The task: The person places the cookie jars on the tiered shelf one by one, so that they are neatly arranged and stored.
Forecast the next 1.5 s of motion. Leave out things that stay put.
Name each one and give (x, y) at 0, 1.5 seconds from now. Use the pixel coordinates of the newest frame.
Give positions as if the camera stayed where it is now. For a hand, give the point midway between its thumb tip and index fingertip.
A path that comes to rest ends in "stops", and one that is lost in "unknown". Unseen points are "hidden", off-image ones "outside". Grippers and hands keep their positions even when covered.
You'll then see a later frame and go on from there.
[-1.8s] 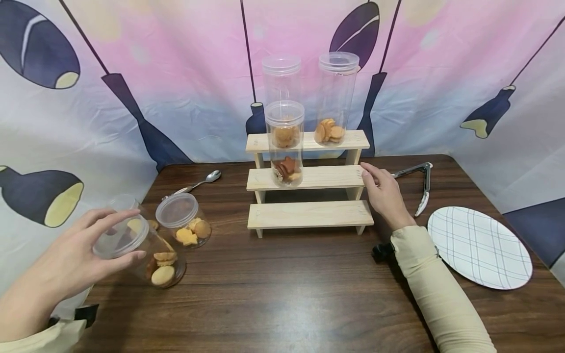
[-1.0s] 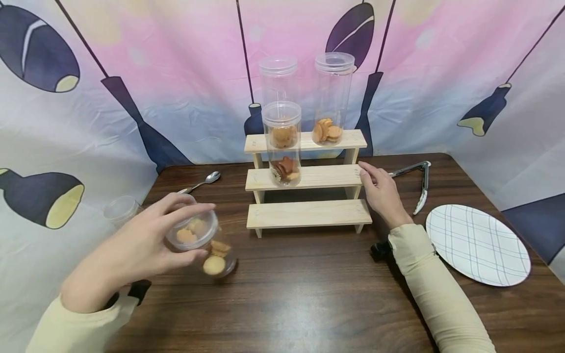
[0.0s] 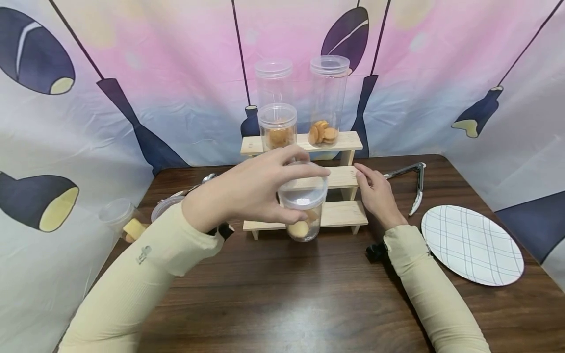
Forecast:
tall clear jar of round cookies: (303, 208) (330, 149)
left hand: (310, 196) (341, 126)

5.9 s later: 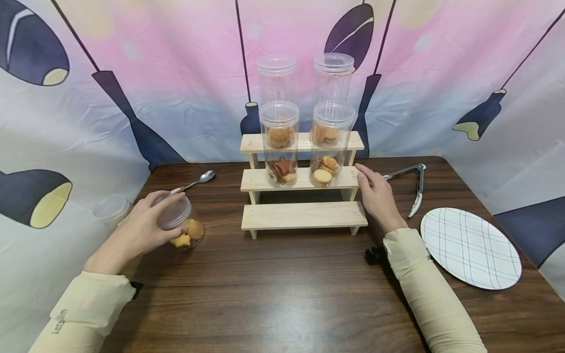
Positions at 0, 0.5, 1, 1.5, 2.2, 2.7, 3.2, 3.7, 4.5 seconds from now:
short wide clear jar of yellow and orange cookies: (181, 221) (180, 221) (181, 222) (183, 217) (202, 210) (234, 204) (267, 201) (279, 205) (285, 204)
left hand: (176, 212) (177, 213) (177, 213) (180, 210) (200, 201) (233, 195) (268, 195) (282, 200) (290, 201)

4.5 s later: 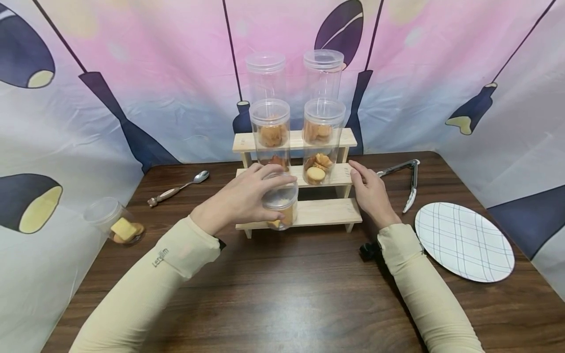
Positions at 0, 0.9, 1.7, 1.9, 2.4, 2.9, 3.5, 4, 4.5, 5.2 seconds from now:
left hand: (283, 200) (283, 196) (246, 193) (204, 187) (134, 197) (118, 204) (115, 206) stops

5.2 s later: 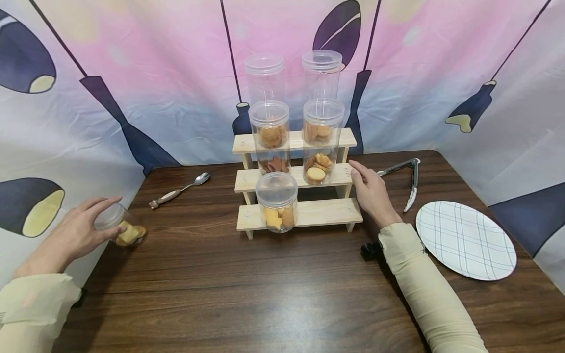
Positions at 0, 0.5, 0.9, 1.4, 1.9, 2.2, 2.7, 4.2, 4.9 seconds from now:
small clear jar of rectangular biscuits: (118, 224) (122, 225) (133, 222) (157, 221) (184, 225) (203, 230) (241, 239) (327, 213) (328, 201)
left hand: (114, 212) (118, 213) (129, 211) (155, 212) (183, 217) (201, 223) (240, 233) (328, 211) (328, 196)

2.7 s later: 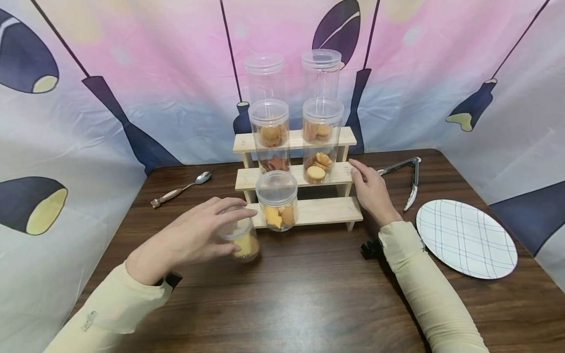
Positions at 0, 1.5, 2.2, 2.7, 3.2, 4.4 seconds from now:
small clear jar of rectangular biscuits: (240, 236) (325, 211) (325, 199) stops
left hand: (240, 231) (327, 210) (327, 195) stops

